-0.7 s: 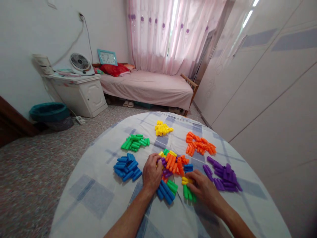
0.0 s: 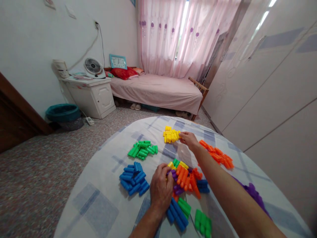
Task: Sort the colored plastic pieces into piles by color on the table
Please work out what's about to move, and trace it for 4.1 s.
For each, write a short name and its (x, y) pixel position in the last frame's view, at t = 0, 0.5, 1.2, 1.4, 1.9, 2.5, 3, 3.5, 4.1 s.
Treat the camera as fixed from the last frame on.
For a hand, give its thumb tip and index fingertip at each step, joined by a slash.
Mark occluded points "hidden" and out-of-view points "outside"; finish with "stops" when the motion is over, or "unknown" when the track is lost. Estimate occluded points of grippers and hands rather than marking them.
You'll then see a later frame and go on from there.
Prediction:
long orange plastic piece: (195, 186) (195, 186) (195, 186) (193, 184) (215, 165) (202, 160) hidden hidden hidden
small orange plastic piece: (198, 175) (198, 175) (198, 175) (198, 175) (198, 175) (198, 175) (198, 175) (196, 171) (218, 151)
left hand: (169, 173)/(174, 171) (169, 173)/(173, 170) (174, 181)/(176, 176) (172, 181)/(174, 176) stops
right hand: (178, 132)/(178, 134) (201, 164)/(197, 160) (208, 191)/(203, 184) (199, 195)/(197, 189) (220, 175)/(218, 172) (203, 162)/(205, 159) (219, 151)/(222, 151) (196, 170)/(194, 163) (215, 153)/(214, 146)

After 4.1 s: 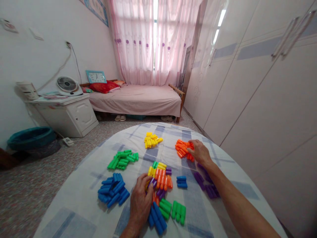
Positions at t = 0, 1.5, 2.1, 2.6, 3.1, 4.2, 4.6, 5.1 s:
wide orange plastic piece: (161, 179) (199, 151) hidden hidden hidden hidden hidden hidden
slim purple plastic piece: (168, 172) (168, 172) (168, 172) (170, 170) (191, 172) hidden hidden hidden
purple plastic piece: (154, 182) (154, 182) (154, 182) (154, 182) (154, 182) (154, 182) (156, 185) (194, 177)
right hand: (189, 148)/(188, 143) (201, 147)/(199, 145) (187, 157)/(184, 153) (170, 172)/(168, 171) (194, 171)/(192, 168) (192, 179)/(189, 172) (161, 186)/(154, 179) (196, 185)/(194, 176)

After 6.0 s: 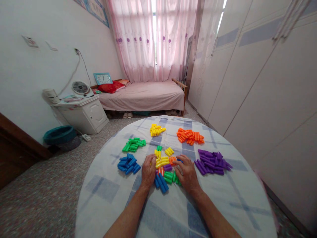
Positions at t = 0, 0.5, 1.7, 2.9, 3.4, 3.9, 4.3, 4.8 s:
purple two-tube plastic piece: (167, 168) (167, 168) (204, 155) hidden hidden hidden hidden hidden
short purple plastic piece: hidden hidden hidden (153, 169) (190, 157) (201, 161) hidden hidden
left hand: (154, 158)/(158, 157) (156, 157)/(158, 157) (155, 157)/(158, 158) (154, 172)/(155, 172) (189, 161)/(191, 159) (197, 160)/(200, 156) (155, 161)/(156, 158) (156, 166)/(158, 162)
right hand: (177, 168)/(173, 163) (170, 170)/(170, 168) (204, 158)/(202, 151) (181, 164)/(180, 156) (180, 166)/(177, 157) unknown

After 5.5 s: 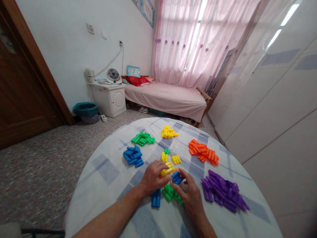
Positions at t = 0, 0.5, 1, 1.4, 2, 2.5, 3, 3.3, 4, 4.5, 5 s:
small blue plastic piece: (177, 178) (174, 183) (177, 185) (176, 175) (122, 157) (118, 157) (114, 162) (114, 162) hidden hidden hidden
large blue plastic piece: (156, 198) (156, 198) (156, 198) (156, 198) (156, 198) (156, 198) (156, 198) (161, 199) (124, 165) (122, 163) (122, 163)
left hand: (171, 177)/(170, 170) (176, 193)/(177, 179) (181, 196)/(178, 182) (174, 179)/(176, 170) (125, 158)/(122, 154) (121, 157)/(120, 152) (148, 182)/(151, 170) (163, 208)/(165, 185) (130, 167)/(128, 158) (157, 171)/(160, 164) (162, 156)/(163, 153)
right hand: (176, 184)/(179, 170) (185, 177)/(185, 171) stops

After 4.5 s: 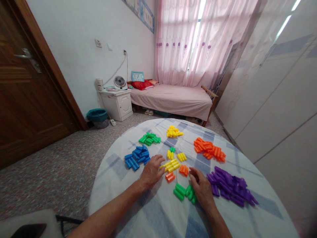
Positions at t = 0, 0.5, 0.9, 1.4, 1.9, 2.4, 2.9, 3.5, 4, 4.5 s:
small yellow plastic piece: (170, 155) (170, 155) (174, 136) (174, 139) stops
yellow three-tube plastic piece: (182, 157) (182, 157) (182, 157) (182, 157) (182, 157) (180, 152) (186, 138) stops
long yellow plastic piece: (171, 166) (171, 166) (171, 166) (171, 166) (171, 166) (171, 166) (171, 166) (172, 163) (180, 143) (180, 143)
left hand: (163, 167)/(166, 161) (168, 155)/(169, 152) (173, 137)/(173, 136) (172, 150)/(172, 148) (172, 147)/(173, 144) (181, 154)/(181, 148) (173, 159)/(171, 152) (168, 167)/(171, 162) (173, 147)/(173, 142) (167, 161)/(171, 159)
right hand: (191, 175)/(189, 169) (191, 175)/(189, 169) (192, 175)/(189, 169) (191, 176)/(189, 170) (191, 175)/(189, 169) (191, 175)/(189, 169) (192, 176)/(189, 169) (192, 175)/(189, 169) (192, 176)/(189, 170) (184, 174)/(184, 164)

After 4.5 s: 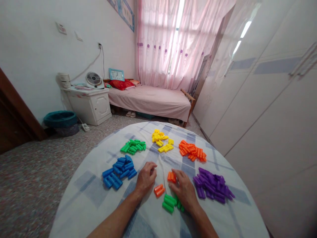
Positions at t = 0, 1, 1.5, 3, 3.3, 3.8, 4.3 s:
orange three-tube plastic piece: (172, 177) (184, 159) stops
orange two-tube plastic piece: (159, 190) (158, 188) (193, 164) stops
green three-tube plastic piece: (180, 204) (180, 204) (180, 204) (182, 203) (184, 205) (146, 150) hidden
left hand: (154, 170)/(158, 167) (153, 169)/(158, 166) (153, 170)/(158, 167) (177, 215)/(177, 199) (184, 219)/(183, 199) (148, 155)/(147, 149) (145, 160)/(148, 159)
right hand: (172, 182)/(171, 170) (161, 193)/(156, 187) (183, 173)/(183, 165) (190, 190)/(186, 186) (195, 189)/(189, 185) (193, 189)/(187, 185) (191, 189)/(186, 186)

